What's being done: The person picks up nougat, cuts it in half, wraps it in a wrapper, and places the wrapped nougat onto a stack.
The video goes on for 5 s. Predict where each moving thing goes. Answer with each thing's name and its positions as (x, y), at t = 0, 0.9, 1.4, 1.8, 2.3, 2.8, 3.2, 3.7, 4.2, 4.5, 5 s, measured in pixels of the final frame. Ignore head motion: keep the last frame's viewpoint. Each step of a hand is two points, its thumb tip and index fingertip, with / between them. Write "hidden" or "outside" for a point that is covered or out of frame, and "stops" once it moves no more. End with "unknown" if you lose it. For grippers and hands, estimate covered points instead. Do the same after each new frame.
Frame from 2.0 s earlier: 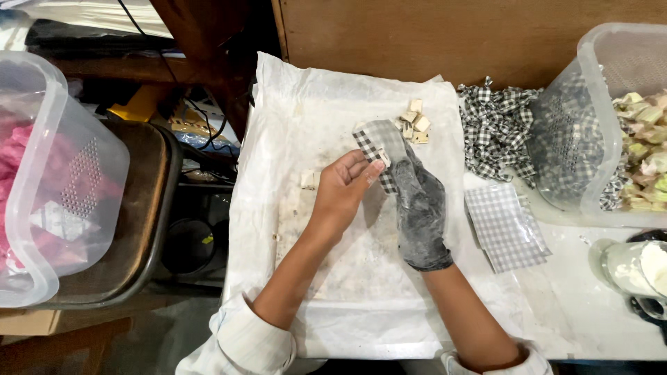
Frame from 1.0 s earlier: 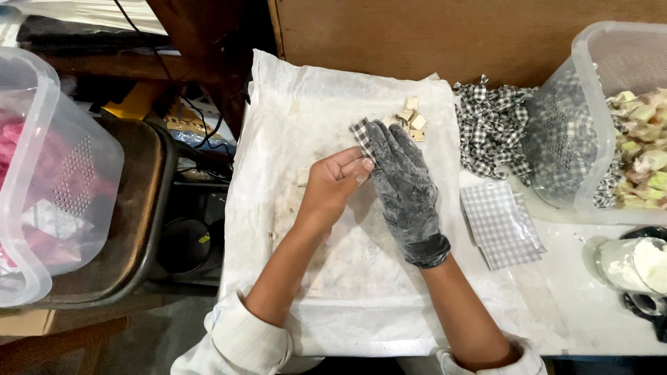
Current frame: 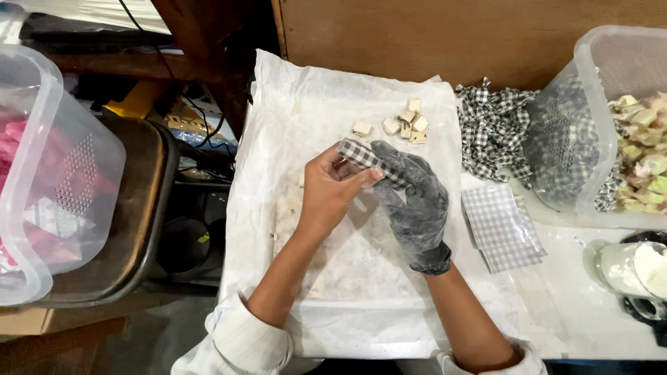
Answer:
black-and-white checkered wrapper: (371, 162) (372, 164) (387, 168) (389, 165) (387, 160) (371, 157) (374, 158) (360, 143) (374, 155) (374, 154) (393, 164)
left hand: (385, 171)/(371, 156) (384, 176)/(376, 157) (375, 176)/(375, 166) (379, 169)/(379, 161) (384, 173)/(384, 150) (382, 166)/(381, 153) (386, 171)/(379, 151) (364, 150)/(358, 131) (382, 163)/(374, 139) (381, 161)/(374, 140) (390, 176)/(390, 154)
right hand: (371, 173)/(396, 150) (395, 157)/(395, 150) (401, 169)/(401, 162) (382, 169)/(394, 162) (390, 166)/(395, 156) (390, 165)/(399, 142) (388, 167)/(398, 147) (402, 151)/(410, 138) (396, 155)/(406, 141) (394, 153)/(405, 139) (387, 151)/(400, 138)

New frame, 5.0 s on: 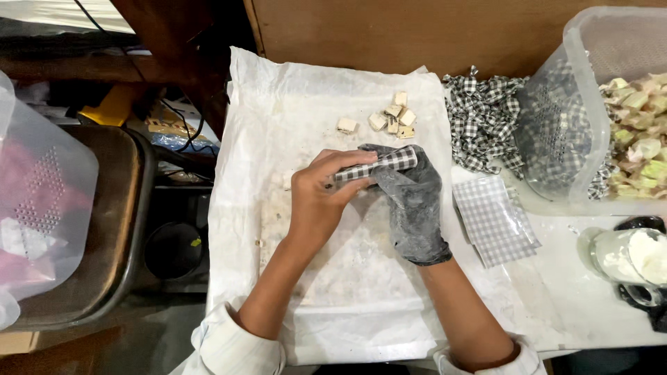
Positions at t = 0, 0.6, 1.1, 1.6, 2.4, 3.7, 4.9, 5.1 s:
black-and-white checkered wrapper: (377, 165) (380, 160) (381, 161) (361, 168) (353, 171) (350, 170) (346, 166) (346, 163)
left hand: (374, 178)/(372, 155) (360, 164)/(366, 155) (362, 166)/(367, 164) (367, 173)/(368, 154) (366, 171)/(367, 156) (353, 172)/(356, 159) (355, 175)/(357, 149) (351, 171)/(350, 150)
right hand: (371, 151)/(384, 136) (365, 157)/(379, 143) (371, 158)/(383, 147) (375, 167)/(380, 151) (383, 161)/(381, 147) (367, 171)/(376, 153) (369, 167)/(376, 154) (377, 154)/(385, 143)

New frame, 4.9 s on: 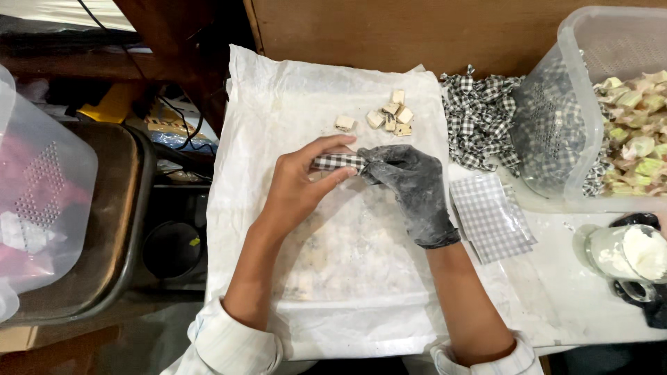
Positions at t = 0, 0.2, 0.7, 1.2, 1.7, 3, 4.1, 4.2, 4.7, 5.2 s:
left hand: (353, 171)/(355, 146) (348, 167)/(348, 147) (354, 171)/(355, 152) (353, 174)/(360, 160) (350, 175)/(356, 163) (356, 177)/(360, 160) (362, 164)/(359, 159) (364, 168)/(358, 157) (363, 183)/(358, 160) (363, 189)/(362, 164)
right hand: (366, 164)/(373, 152) (375, 151)/(382, 141) (368, 169)/(377, 152) (373, 171)/(374, 163) (366, 175)/(371, 154) (364, 171)/(369, 162) (374, 169)/(384, 165) (375, 174)/(384, 169) (365, 173)/(367, 165) (377, 168)/(380, 164)

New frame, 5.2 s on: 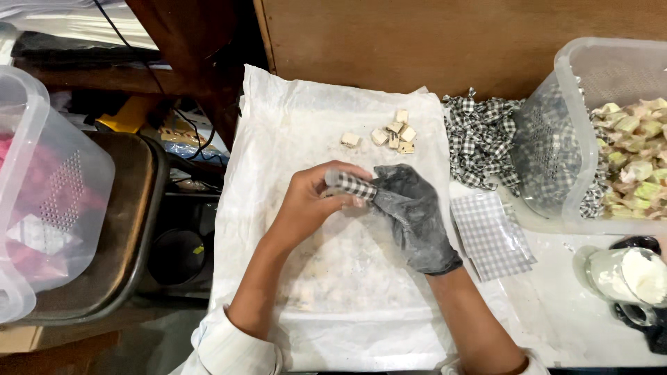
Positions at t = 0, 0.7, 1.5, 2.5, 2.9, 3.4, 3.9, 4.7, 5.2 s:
black-and-white checkered wrapper: (353, 185) (351, 182) (367, 161) (371, 164) (373, 161) (375, 161) (376, 160) (371, 163) (371, 157)
cream nougat cube: hidden hidden (382, 156) (369, 176) (371, 173) (373, 175) hidden hidden (368, 172)
left hand: (366, 204)/(366, 180) (364, 191)/(358, 169) (364, 178)/(368, 161) (353, 177)/(363, 158) (347, 178)/(362, 161) (349, 182)/(359, 161) (354, 180)/(361, 157) (369, 184)/(365, 153) (356, 183)/(357, 153)
right hand: (380, 185)/(383, 180) (382, 179)/(388, 162) (368, 187)/(395, 162) (379, 175)/(384, 163) (372, 176)/(383, 161) (372, 176)/(385, 163) (382, 179)/(390, 170) (385, 189)/(394, 180) (381, 190)/(391, 167)

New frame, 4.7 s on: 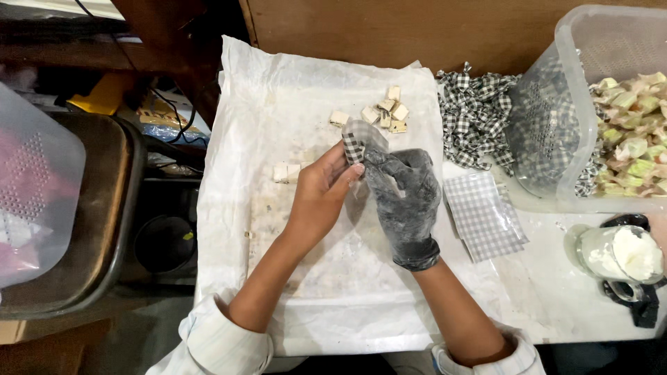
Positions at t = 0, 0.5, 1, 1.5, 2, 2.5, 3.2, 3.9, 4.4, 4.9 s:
black-and-white checkered wrapper: (362, 144) (362, 138) (368, 139) (377, 143) (372, 147) (368, 140) (352, 148) (366, 156) (373, 152) (371, 152)
cream nougat cube: hidden (359, 153) (359, 153) (363, 157) (367, 161) (362, 155) (342, 145) (358, 163) (370, 156) (365, 157)
left hand: (360, 166)/(355, 133) (346, 165)/(346, 133) (352, 173)/(356, 134) (359, 175)/(368, 134) (356, 180)/(360, 151) (355, 176)/(361, 154) (329, 156)/(340, 135) (338, 161)/(352, 146) (349, 166)/(359, 156) (356, 165)/(356, 161)
right hand: (377, 172)/(386, 162) (372, 172)/(383, 148) (354, 168)/(372, 153) (366, 168)/(373, 156) (367, 172)/(382, 156) (365, 165)/(375, 159) (359, 167)/(378, 138) (409, 149)/(379, 141) (379, 160)/(382, 135) (374, 159)/(381, 144)

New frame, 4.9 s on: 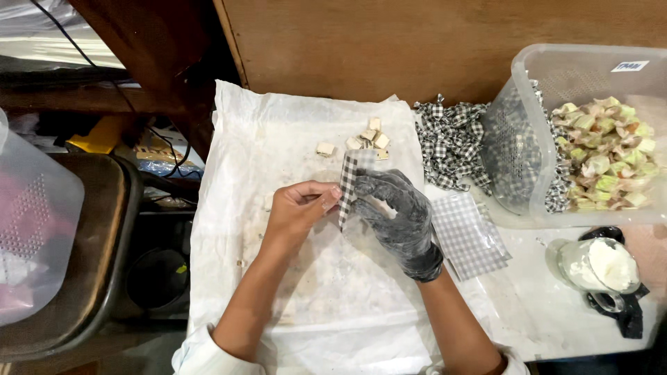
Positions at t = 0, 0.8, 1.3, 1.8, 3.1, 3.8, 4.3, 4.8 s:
black-and-white checkered wrapper: (353, 179) (350, 170) (353, 172) (346, 178) (336, 168) (325, 167) (329, 165) (340, 189)
left hand: (340, 192)/(341, 188) (340, 189)/(338, 176) (332, 186)/(337, 178) (343, 190)/(345, 188) (340, 189)/(343, 175) (336, 184)/(315, 202) (331, 191)/(334, 174) (344, 194)/(340, 181)
right hand: (355, 186)/(361, 172) (362, 195)/(375, 170) (370, 189)/(380, 172) (352, 186)/(362, 170) (353, 197)/(356, 182) (340, 195)/(341, 175) (341, 200)/(342, 177) (359, 210)/(362, 195)

